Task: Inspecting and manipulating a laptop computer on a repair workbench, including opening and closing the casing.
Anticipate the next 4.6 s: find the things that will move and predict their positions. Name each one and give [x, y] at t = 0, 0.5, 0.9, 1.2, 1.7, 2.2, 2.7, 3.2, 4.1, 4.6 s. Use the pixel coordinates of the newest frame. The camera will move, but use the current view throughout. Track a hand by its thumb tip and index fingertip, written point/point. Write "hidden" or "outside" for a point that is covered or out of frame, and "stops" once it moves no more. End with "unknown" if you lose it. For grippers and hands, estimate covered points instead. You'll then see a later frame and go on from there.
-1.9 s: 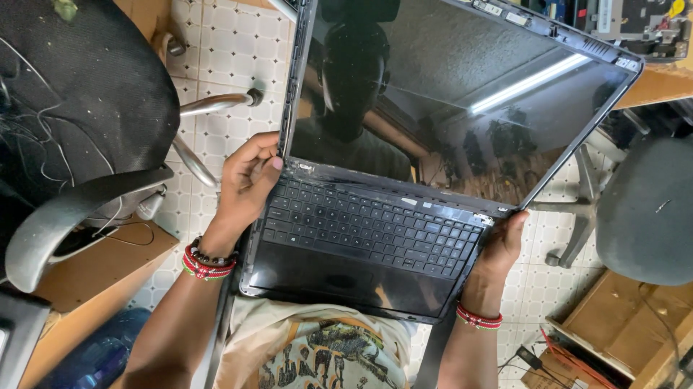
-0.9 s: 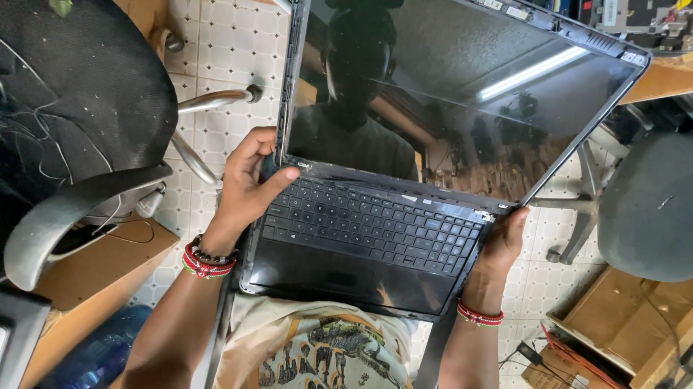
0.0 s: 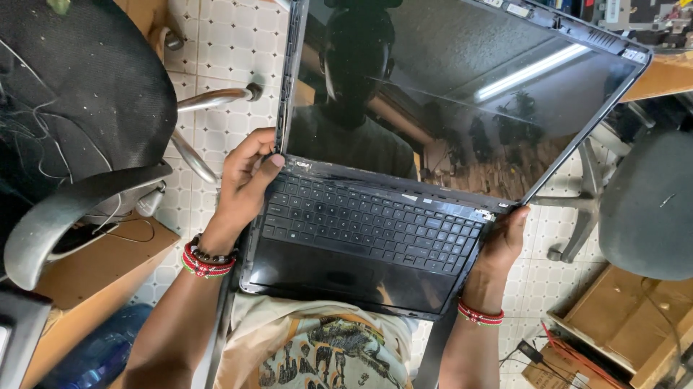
left hand: [280, 153]/[295, 138] [275, 154]/[293, 138] [282, 165]/[295, 137] [283, 170]/[294, 140] [289, 164]/[294, 138] [281, 162]/[294, 138] stops

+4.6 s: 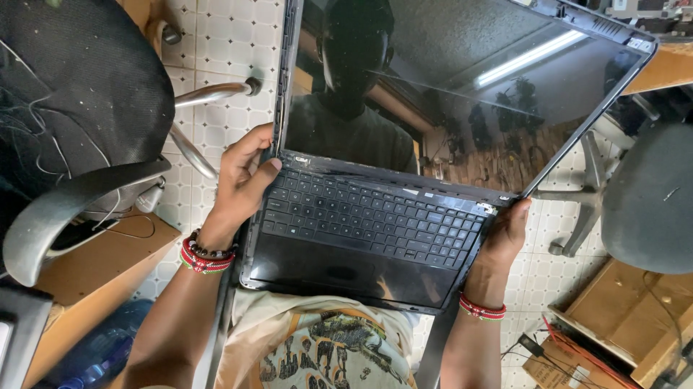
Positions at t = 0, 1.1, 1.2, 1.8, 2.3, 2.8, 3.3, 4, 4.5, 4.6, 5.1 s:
black laptop with exposed screen frame: [407, 164] [389, 165] [389, 164] [395, 162] [405, 164] [404, 163] [404, 164] [399, 167] [392, 167] stops
left hand: [279, 160]/[296, 130] [271, 155]/[272, 133] [271, 155]/[275, 131] [276, 156]/[284, 132] [277, 159]/[291, 129] [277, 158]/[282, 128] [278, 158]/[284, 129] [267, 157]/[274, 108] [264, 162]/[265, 104] [263, 164]/[263, 106] [265, 169]/[267, 107]
right hand: [530, 198]/[525, 172] [524, 200]/[512, 181] [525, 199]/[511, 178] [523, 202]/[513, 179] [525, 206]/[520, 181] [527, 203]/[517, 178] [528, 204]/[517, 183] [526, 222]/[508, 199] [530, 223]/[511, 182] [532, 220]/[505, 181] [533, 219]/[521, 180]

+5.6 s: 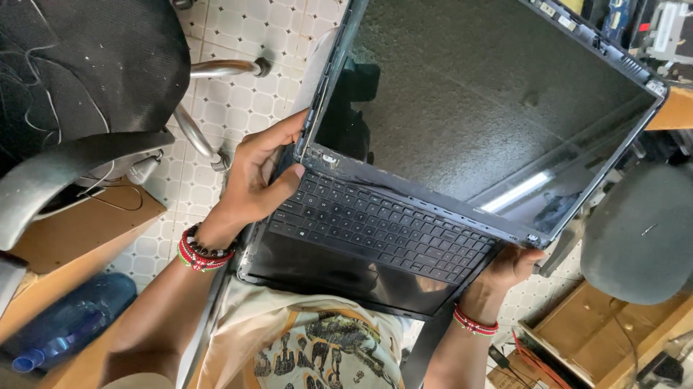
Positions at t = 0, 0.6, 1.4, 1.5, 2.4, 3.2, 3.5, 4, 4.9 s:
left hand: [298, 172]/[314, 107] [293, 179]/[314, 109] [309, 171]/[319, 104] [307, 170]/[316, 106] [312, 171]/[319, 107] [310, 169]/[319, 107] [312, 167]/[321, 107] stops
right hand: [538, 251]/[525, 212] [533, 250]/[520, 212] [536, 249]/[521, 214] [534, 251]/[522, 223] [537, 250]/[519, 219] [535, 250]/[517, 217] [531, 251]/[513, 219] [520, 278]/[503, 245] [533, 287]/[513, 257]

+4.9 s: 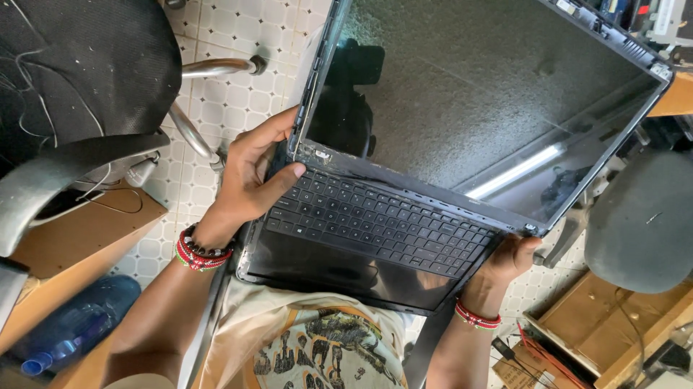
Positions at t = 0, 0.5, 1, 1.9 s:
right hand: [533, 281]/[512, 251] [542, 283]/[518, 253] [553, 276]/[526, 248] [520, 232]/[495, 211]

